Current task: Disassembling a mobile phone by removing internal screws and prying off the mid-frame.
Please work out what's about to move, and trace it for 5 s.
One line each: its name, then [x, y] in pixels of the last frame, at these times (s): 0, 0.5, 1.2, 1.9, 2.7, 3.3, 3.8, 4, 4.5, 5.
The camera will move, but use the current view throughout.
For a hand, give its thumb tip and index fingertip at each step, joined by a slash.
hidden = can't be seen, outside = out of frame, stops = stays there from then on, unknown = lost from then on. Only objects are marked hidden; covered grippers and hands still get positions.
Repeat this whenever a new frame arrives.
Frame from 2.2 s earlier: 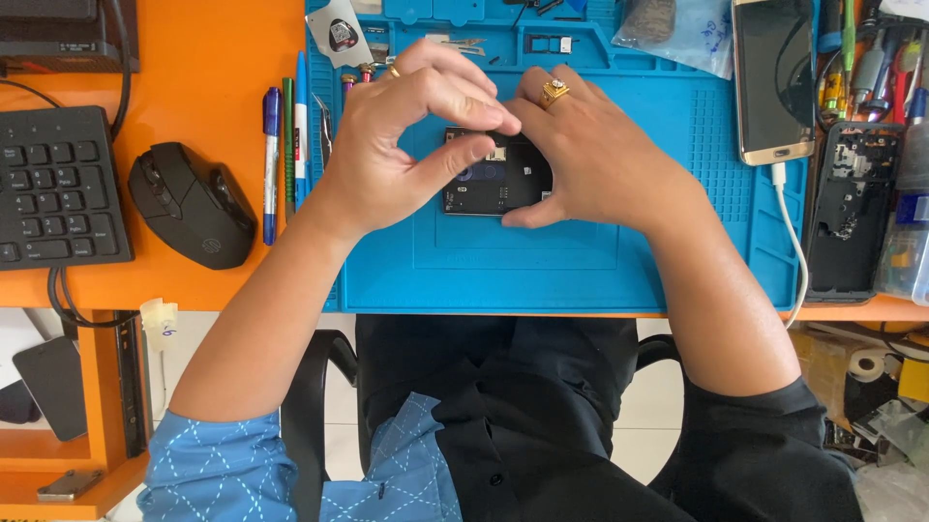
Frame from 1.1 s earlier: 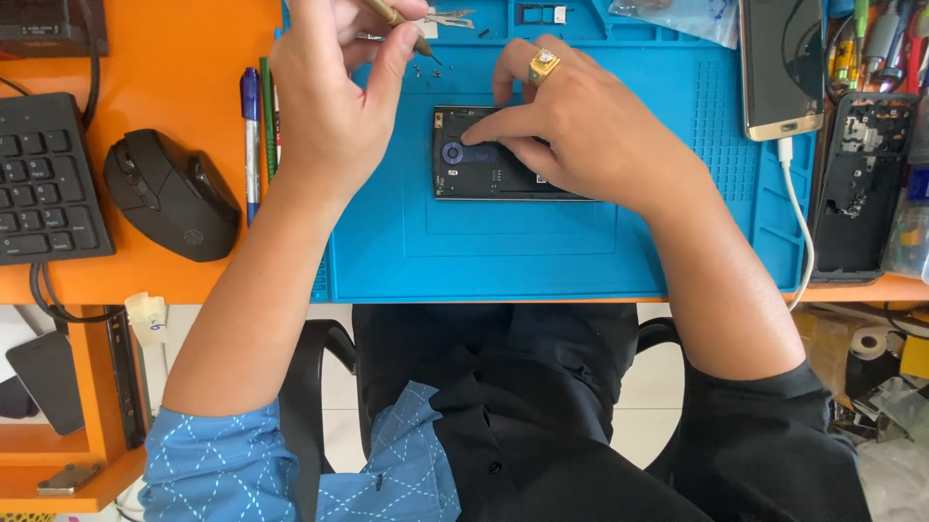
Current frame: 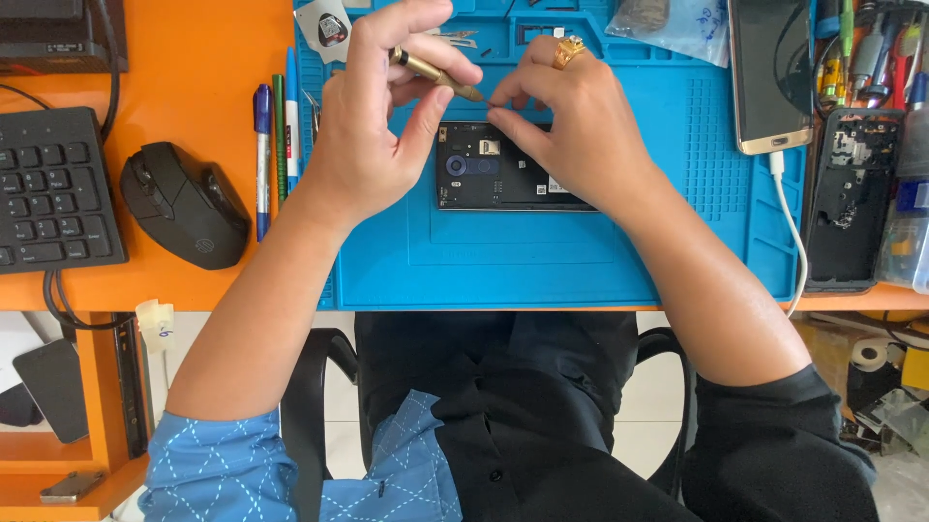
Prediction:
gold precision screwdriver: [437, 75] [438, 75] [430, 69] [441, 78] [463, 75] [482, 88] [500, 92] stops
left hand: [454, 85]/[440, 21] [453, 86]/[438, 17] [449, 80]/[426, 15] [451, 88]/[444, 25] [479, 84]/[470, 69] [502, 97]/[497, 53] [521, 108]/[530, 70] [519, 104]/[533, 62] [511, 101]/[531, 65] [506, 98]/[536, 63]
right hand: [489, 112]/[497, 103] [498, 109]/[500, 107] [491, 108]/[500, 102] [493, 108]/[502, 104] [516, 123]/[514, 107] [514, 133]/[536, 120] [515, 129]/[513, 111] [513, 129]/[520, 108] [518, 131]/[526, 111] [516, 134]/[526, 114]

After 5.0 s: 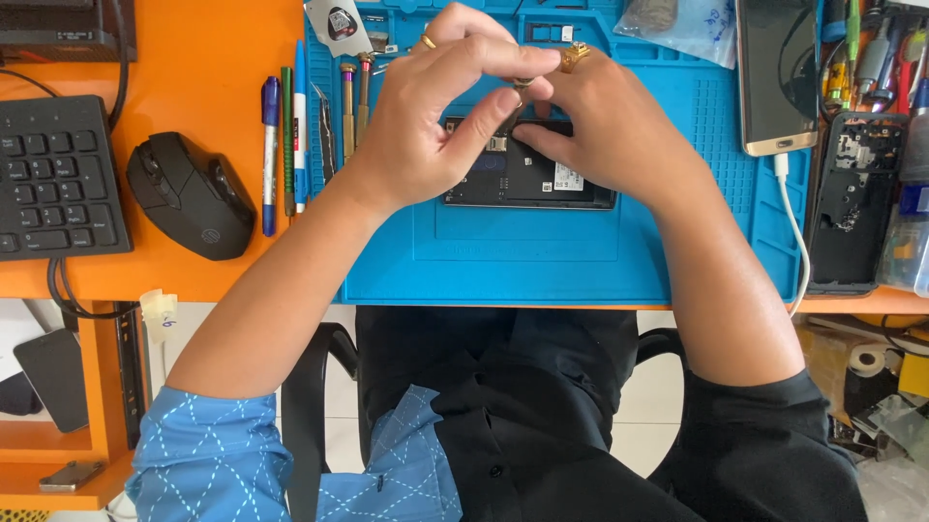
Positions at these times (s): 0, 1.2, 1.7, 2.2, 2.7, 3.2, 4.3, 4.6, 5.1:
gold precision screwdriver: [518, 90] [481, 48] [433, 42] [437, 36] [461, 47] [458, 43] [505, 121] [509, 126] [516, 135]
left hand: [519, 93]/[549, 60] [500, 69]/[488, 29] [429, 24]/[422, 5] [430, 22]/outside [479, 55]/[451, 18] [479, 53]/[447, 4] [520, 142]/[527, 101] [535, 144]/[551, 127] [536, 162]/[551, 132]
right hand: [524, 132]/[534, 112] [523, 132]/[516, 115] [529, 127]/[517, 109] [519, 105]/[513, 88] [495, 111]/[507, 106] [497, 109]/[509, 108] [521, 128]/[527, 116] [524, 123]/[535, 128] [528, 126]/[534, 138]

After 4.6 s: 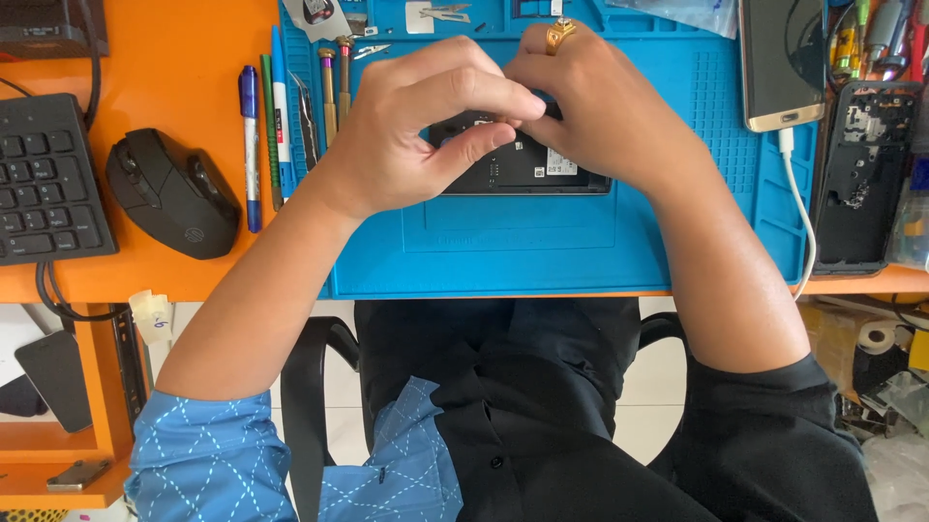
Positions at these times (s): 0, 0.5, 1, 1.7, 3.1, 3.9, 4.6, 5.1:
gold precision screwdriver: [492, 111] [498, 121] [498, 113] hidden [409, 22] [440, 31] [432, 24] [429, 22]
left hand: [521, 129]/[535, 110] [521, 148]/[534, 115] [506, 117]/[536, 103] [532, 145]/[539, 130] [400, 10]/outside [438, 25]/outside [439, 20]/outside [441, 20]/outside
right hand: [513, 106]/[523, 111] [516, 109]/[523, 121] [519, 107]/[534, 115] [523, 109]/[522, 114] [506, 116]/[496, 93] [477, 94]/[485, 79] [485, 84]/[492, 81] [486, 82]/[498, 82]

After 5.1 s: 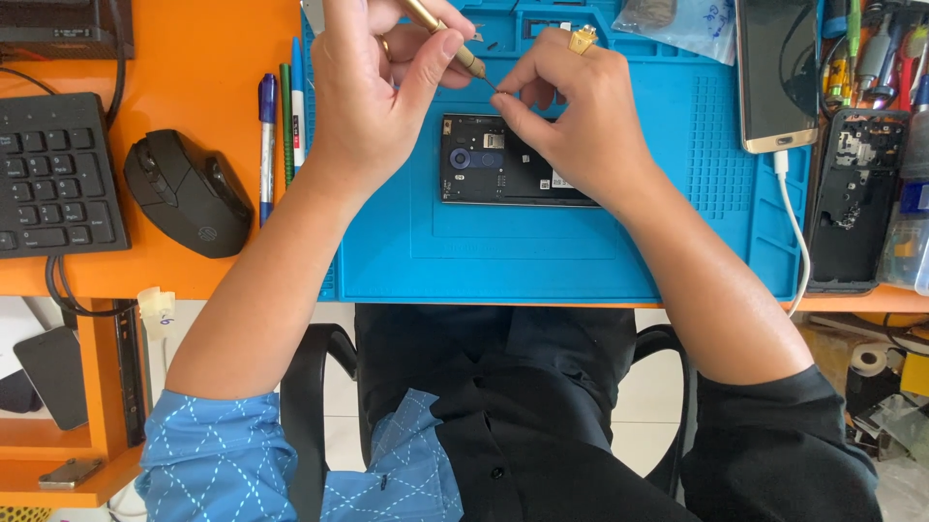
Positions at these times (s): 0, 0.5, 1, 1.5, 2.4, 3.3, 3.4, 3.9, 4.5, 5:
gold precision screwdriver: [447, 38] [448, 48] [457, 86] [496, 145] [509, 148] [517, 159] [514, 160] [517, 163] [492, 115] [466, 68]
left hand: [459, 36]/[432, 5] [459, 45]/[429, 16] [477, 92]/[464, 44] [520, 158]/[517, 123] [531, 166]/[544, 149] [526, 155]/[553, 157] [536, 185]/[547, 167] [535, 193]/[549, 161] [533, 208]/[549, 172] [448, 47]/[438, 17]
right hand: [495, 96]/[508, 97] [499, 101]/[518, 97] [524, 132]/[539, 124] [522, 118]/[537, 122] [518, 126]/[531, 128] [521, 121]/[532, 122] [523, 125]/[534, 125] [520, 123]/[533, 124] [506, 97]/[520, 112] [501, 88]/[518, 90]

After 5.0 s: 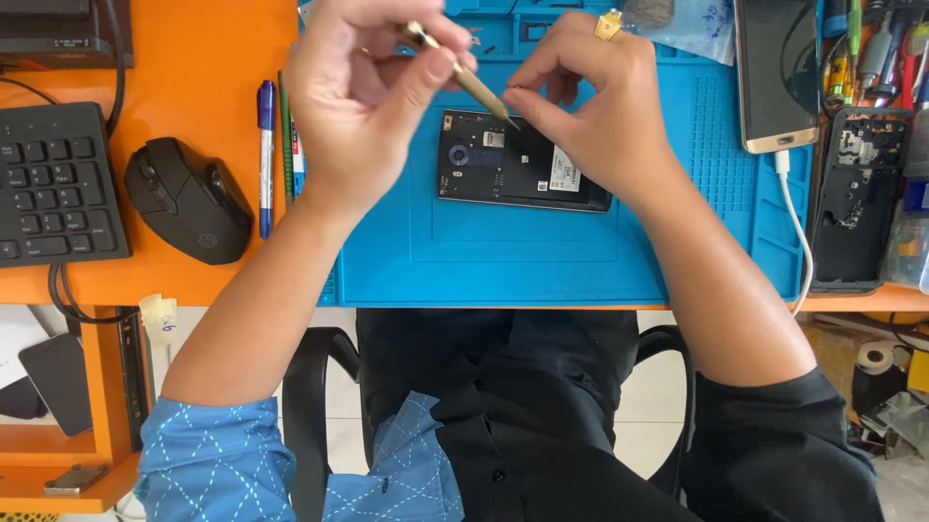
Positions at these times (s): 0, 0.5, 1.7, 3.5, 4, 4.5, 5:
black phone with back cover off: [524, 161] [524, 161] [522, 161] [530, 158] [530, 131] [589, 98] [553, 174]
gold precision screwdriver: [463, 75] [442, 47] hidden hidden [374, 28] stops
left hand: [444, 55]/[434, 25] [411, 28]/[388, 1] [453, 106]/[454, 122] unknown
right hand: [500, 92]/[516, 95] [493, 97]/[516, 96] [485, 190]/[469, 107] [570, 185]/[553, 117] [570, 127]/[571, 71] [588, 70]/outside [506, 158]/[485, 88]

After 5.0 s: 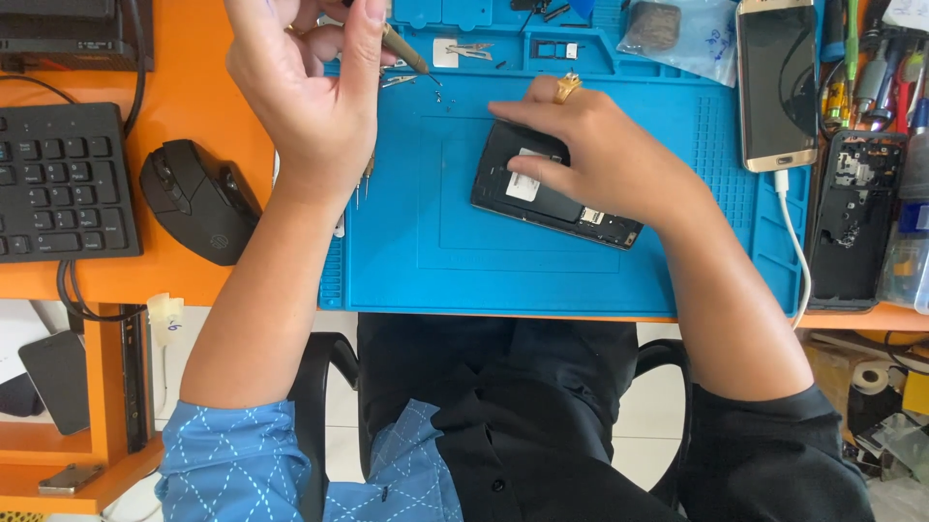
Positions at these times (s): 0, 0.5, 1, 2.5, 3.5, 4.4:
gold precision screwdriver: [393, 42] [397, 40] [412, 50] [489, 112] stops
left hand: [374, 4]/outside [382, 8]/outside [406, 23]/outside [508, 109]/[499, 89] [496, 97]/[504, 91] [500, 94]/[500, 87]
right hand: [513, 170]/[494, 103] [510, 153]/[484, 129] [505, 145]/[499, 132] [504, 153]/[515, 145] [503, 155]/[502, 146] [503, 152]/[499, 144]

